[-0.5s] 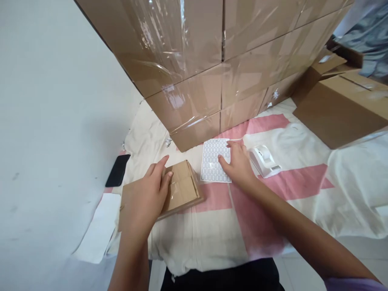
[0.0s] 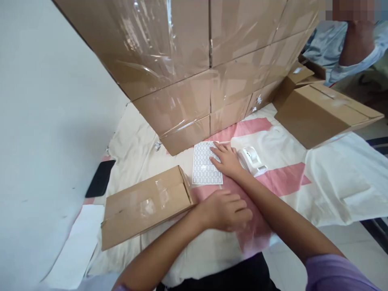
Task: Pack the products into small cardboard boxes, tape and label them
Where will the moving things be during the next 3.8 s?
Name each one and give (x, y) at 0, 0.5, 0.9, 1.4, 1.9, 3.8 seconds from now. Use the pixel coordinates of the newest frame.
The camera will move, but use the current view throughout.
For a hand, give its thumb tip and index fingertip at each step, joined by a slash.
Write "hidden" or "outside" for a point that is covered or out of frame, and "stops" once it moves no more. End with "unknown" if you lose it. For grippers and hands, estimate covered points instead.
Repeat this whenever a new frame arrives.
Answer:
small cardboard box: (147, 207) (147, 207) (147, 207) (147, 207) (147, 207) (340, 129)
left hand: (241, 213)/(239, 213) (235, 196)/(230, 192) (232, 194)/(229, 193) (235, 197)/(232, 192) (230, 194)/(236, 185) (138, 209)/(138, 200)
right hand: (211, 157)/(210, 147) (206, 147)/(206, 140) (220, 138)/(218, 134) (222, 137)/(218, 134) (217, 144)/(213, 140) (337, 157)/(380, 139)

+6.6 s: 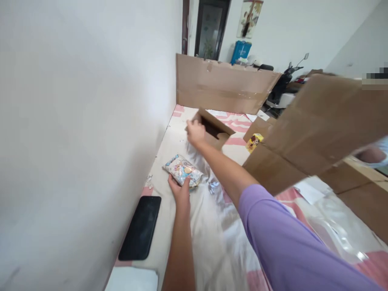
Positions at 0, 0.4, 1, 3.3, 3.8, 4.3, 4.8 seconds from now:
small cardboard box: (212, 131) outside outside outside outside outside outside
colorful snack bag: (184, 171) (177, 170) outside outside hidden hidden hidden
left hand: (187, 175)/(171, 171) (186, 175)/(177, 164) outside outside outside outside outside

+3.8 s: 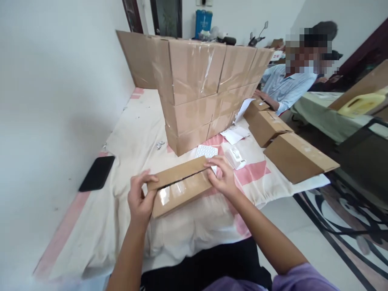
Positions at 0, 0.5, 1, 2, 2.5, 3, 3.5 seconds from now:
small cardboard box: (181, 185) (184, 184) (156, 191) (156, 191) (156, 191) (156, 191) (171, 185)
strip of clear tape: hidden hidden hidden (246, 169) (262, 179) (244, 191) (190, 179)
left hand: (151, 184)/(147, 168) (191, 205)/(188, 187) (198, 218)/(207, 211) (243, 170)/(245, 151) (250, 160)/(245, 149) (245, 188)/(244, 186) (177, 198)/(167, 178)
right hand: (209, 170)/(206, 158) (248, 157)/(245, 158) (239, 154)/(238, 158) (245, 174)/(253, 177) (265, 176)/(266, 181) (249, 195)/(246, 201) (200, 178)/(201, 158)

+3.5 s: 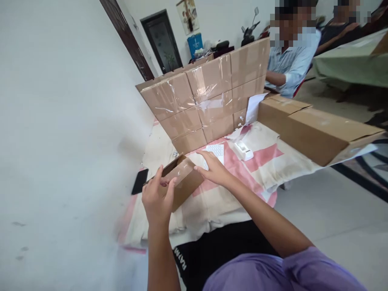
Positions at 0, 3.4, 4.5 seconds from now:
left hand: (173, 179)/(163, 167) (275, 136)/(277, 135) (153, 155)/(158, 151)

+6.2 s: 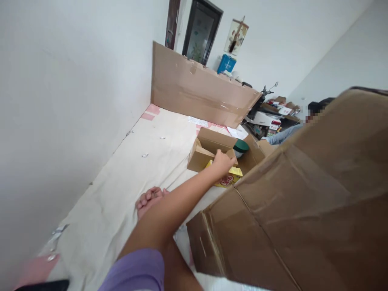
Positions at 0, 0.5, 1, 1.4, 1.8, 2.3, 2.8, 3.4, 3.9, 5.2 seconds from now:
small cardboard box: (212, 151) (57, 215) hidden hidden hidden hidden hidden hidden hidden hidden

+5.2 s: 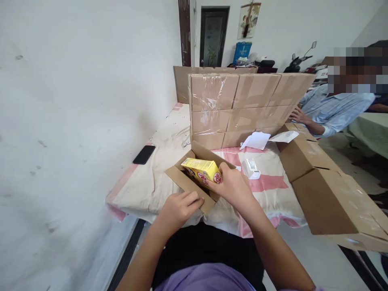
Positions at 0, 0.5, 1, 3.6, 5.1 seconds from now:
small cardboard box: (197, 179) (195, 175) (199, 174) (208, 178) (202, 180)
yellow snack carton: (201, 171) (194, 173) (196, 173) (210, 183) (203, 174)
left hand: (197, 201)/(201, 200) (199, 196)/(204, 196) (182, 166)/(186, 163) unknown
right hand: (208, 178)/(219, 172) (205, 178)/(201, 169) (204, 184)/(204, 169) (234, 195)/(231, 196) (221, 197)/(219, 184)

